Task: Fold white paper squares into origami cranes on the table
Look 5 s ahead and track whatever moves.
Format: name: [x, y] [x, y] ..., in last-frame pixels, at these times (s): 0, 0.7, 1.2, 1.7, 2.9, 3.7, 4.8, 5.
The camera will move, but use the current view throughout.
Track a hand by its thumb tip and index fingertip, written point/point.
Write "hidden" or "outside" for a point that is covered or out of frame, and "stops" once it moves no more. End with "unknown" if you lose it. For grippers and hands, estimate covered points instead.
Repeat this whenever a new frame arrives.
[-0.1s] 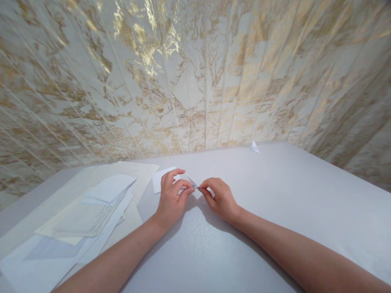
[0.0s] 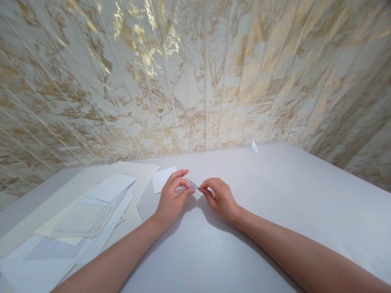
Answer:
left hand: [191, 187]/[189, 192] [196, 191]/[195, 193] [193, 186]/[190, 191] [191, 186]/[189, 179] [191, 190]/[196, 180] [194, 191]/[196, 187] [196, 187]/[191, 193] [196, 189]/[192, 190]
right hand: [203, 188]/[201, 193] [202, 187]/[202, 194] [201, 187]/[202, 195] [201, 189]/[198, 184] [205, 184]/[203, 179] [205, 186]/[203, 182] [204, 189]/[199, 192] [204, 189]/[200, 193]

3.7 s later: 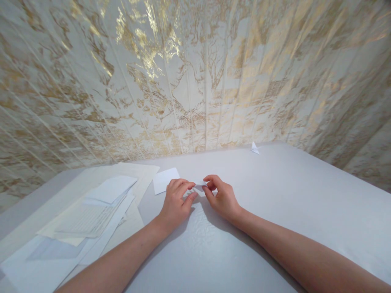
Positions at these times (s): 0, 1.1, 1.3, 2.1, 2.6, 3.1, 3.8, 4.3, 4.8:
partly folded white origami paper: [199, 187] [195, 193] [196, 193] [197, 193] [196, 189] [199, 195] [198, 195] [196, 197] [197, 190]
left hand: [194, 191]/[197, 187] [196, 188]/[192, 194] [197, 190]/[192, 191] [196, 192]/[195, 198] [192, 189]/[194, 193] [193, 189]/[196, 190] [196, 191]/[196, 194] [195, 192]/[194, 196] [193, 185]/[196, 184]
right hand: [206, 187]/[203, 183] [204, 190]/[200, 193] [204, 190]/[201, 193] [203, 191]/[200, 194] [205, 191]/[201, 194] [205, 189]/[203, 192] [200, 190]/[201, 195] [197, 193]/[201, 195] [201, 186]/[204, 190]

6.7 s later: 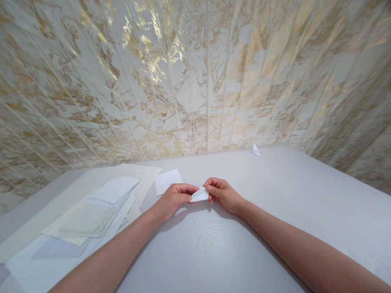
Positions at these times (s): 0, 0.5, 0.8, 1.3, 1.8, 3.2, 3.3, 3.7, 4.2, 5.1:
partly folded white origami paper: [200, 195] [199, 196] [197, 194] [195, 186] stops
left hand: [194, 201]/[202, 194] [196, 198]/[200, 196] [193, 193]/[197, 196] [192, 187]/[189, 185] [192, 188]/[195, 186] [195, 190]/[191, 192] [195, 190]/[192, 191] [194, 188]/[189, 196] [197, 191]/[195, 195] [193, 189]/[188, 177]
right hand: [205, 187]/[207, 190] [203, 192]/[205, 192] [201, 194]/[203, 196] [206, 190]/[202, 193] [208, 191]/[203, 194] [207, 192]/[201, 193] stops

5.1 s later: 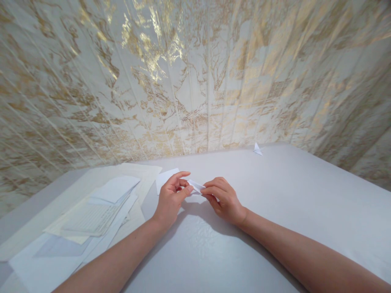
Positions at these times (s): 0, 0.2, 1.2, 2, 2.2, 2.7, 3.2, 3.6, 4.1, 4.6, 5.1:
left hand: [193, 187]/[189, 176] [193, 188]/[194, 183] [192, 186]/[194, 188] [194, 187]/[191, 190] [191, 185]/[191, 190] [193, 190]/[196, 194] [193, 189]/[197, 192] [195, 191]/[195, 195] [196, 192]/[196, 193] [196, 189]/[189, 182] [194, 187]/[192, 188]
right hand: [206, 193]/[201, 195] [206, 193]/[201, 195] [206, 192]/[202, 195] [204, 193]/[201, 195] [205, 192]/[202, 194] [201, 193]/[201, 193] [206, 189]/[206, 193] [203, 192]/[203, 195] [202, 189]/[202, 193] [199, 193]/[201, 190] [192, 189]/[195, 191]

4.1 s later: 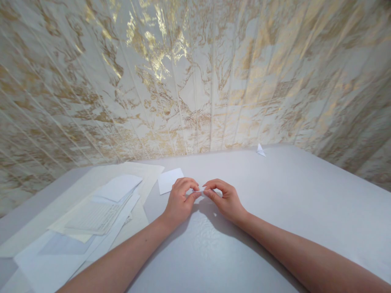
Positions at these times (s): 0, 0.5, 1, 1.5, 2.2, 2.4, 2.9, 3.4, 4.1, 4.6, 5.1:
partly folded white origami paper: [201, 193] [199, 190] [195, 187] [195, 188] [197, 190] [197, 190] [197, 189] [197, 190] [201, 194] [198, 184] [198, 183]
left hand: [199, 192]/[199, 194] [199, 189]/[192, 182] [197, 188]/[195, 189] [197, 187]/[198, 181] [201, 196]/[203, 184] [200, 196]/[203, 184] [200, 194]/[204, 186] [201, 197]/[199, 194] [203, 195]/[200, 198] [197, 187]/[194, 183] [196, 190]/[195, 188]
right hand: [205, 190]/[205, 194] [202, 193]/[204, 191] [195, 189]/[198, 191] [196, 189]/[199, 189] [201, 189]/[202, 185] [201, 188]/[203, 183] [201, 189]/[202, 185] [198, 191]/[202, 191] [201, 180]/[207, 195] [201, 183]/[203, 186] [200, 187]/[204, 184]

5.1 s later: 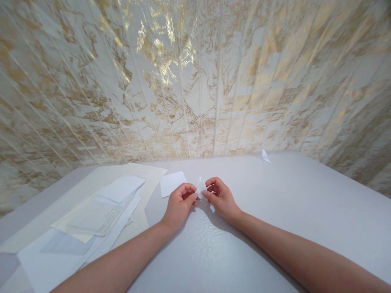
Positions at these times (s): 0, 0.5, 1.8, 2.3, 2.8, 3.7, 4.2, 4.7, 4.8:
left hand: [198, 195]/[197, 193] [190, 193]/[195, 195] [200, 196]/[196, 192] [197, 192]/[193, 189] [196, 196]/[196, 190] [201, 199]/[200, 201] [194, 193]/[194, 197] stops
right hand: [202, 192]/[207, 188] [205, 189]/[204, 193] [201, 193]/[205, 194] [200, 195]/[204, 191] [202, 196]/[203, 190] [200, 199]/[202, 198] [202, 196]/[205, 187] [206, 191]/[206, 195] [206, 191]/[207, 195]

